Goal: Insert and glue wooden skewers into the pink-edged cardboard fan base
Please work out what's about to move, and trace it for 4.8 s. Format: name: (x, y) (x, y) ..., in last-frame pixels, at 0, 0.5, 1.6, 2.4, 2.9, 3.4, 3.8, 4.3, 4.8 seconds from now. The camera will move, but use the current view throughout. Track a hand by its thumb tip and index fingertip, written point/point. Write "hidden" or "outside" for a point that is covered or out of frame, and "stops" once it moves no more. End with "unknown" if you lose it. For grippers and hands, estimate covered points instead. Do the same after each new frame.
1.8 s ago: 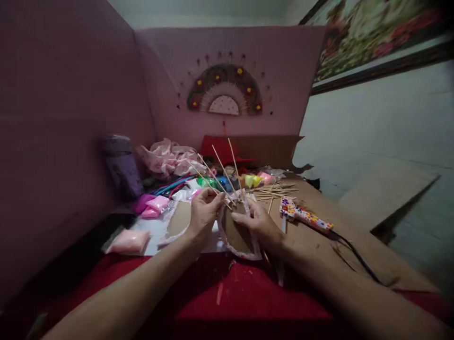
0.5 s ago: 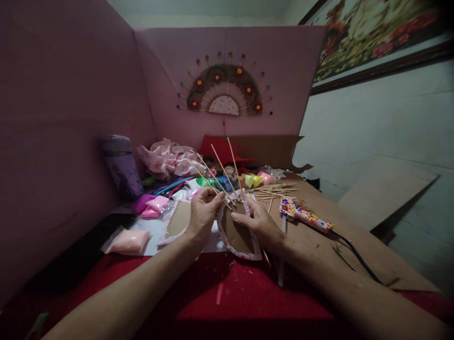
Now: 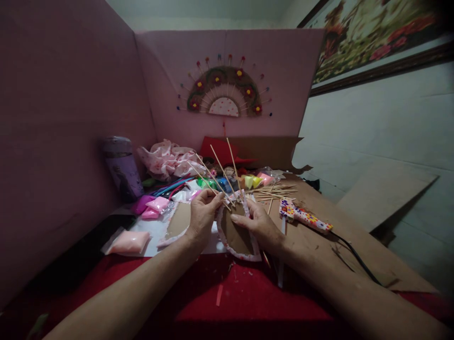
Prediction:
wooden skewer: (210, 187) (204, 190) (201, 192) (208, 187) (215, 185) stops
left hand: (228, 192)/(219, 199) (219, 184)/(220, 187) (218, 186)/(216, 187) (227, 192)/(225, 197) (245, 211)/(234, 207) (245, 212)/(234, 207) (244, 210)/(234, 207) (238, 206)/(230, 191) (237, 208)/(230, 192)
right hand: (231, 216)/(232, 207) (229, 220)/(227, 209) (228, 222)/(226, 211) (230, 216)/(230, 206) (239, 205)/(240, 199) (240, 203)/(239, 200) stops

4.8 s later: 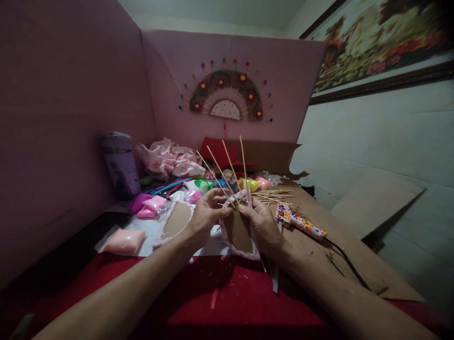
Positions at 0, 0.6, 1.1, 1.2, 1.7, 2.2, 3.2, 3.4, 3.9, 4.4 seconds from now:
left hand: (236, 211)/(229, 194) (238, 211)/(228, 199) (237, 211)/(228, 200) (236, 211)/(228, 200) (232, 196)/(224, 200) (232, 197)/(225, 200) (233, 197)/(225, 200) stops

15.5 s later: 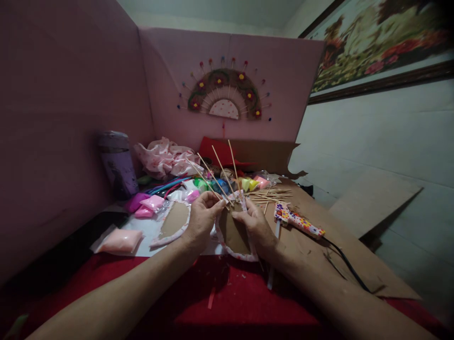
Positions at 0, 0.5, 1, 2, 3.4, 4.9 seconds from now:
pink-edged cardboard fan base with skewers: (236, 230) (236, 230) (235, 229) (225, 216) (227, 219) (226, 220)
left hand: (230, 200)/(222, 203) (230, 200)/(222, 203) (231, 199)/(221, 202) (221, 191)/(213, 195) (222, 191)/(218, 196) (222, 192)/(217, 197)
right hand: (232, 214)/(232, 205) (234, 213)/(232, 203) (233, 213)/(232, 204) (220, 204)/(223, 196) (221, 208)/(224, 199) (221, 208)/(225, 200)

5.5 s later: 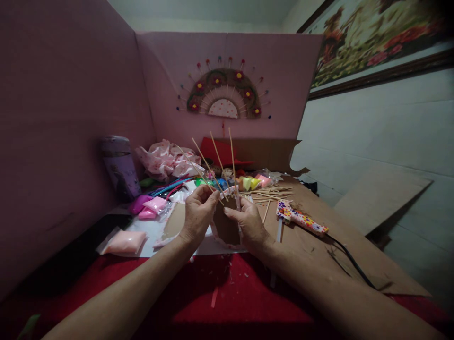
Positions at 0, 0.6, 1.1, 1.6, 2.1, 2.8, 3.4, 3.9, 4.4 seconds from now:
pink-edged cardboard fan base with skewers: (227, 220) (227, 220) (227, 222) (226, 223) (227, 225) (225, 227) stops

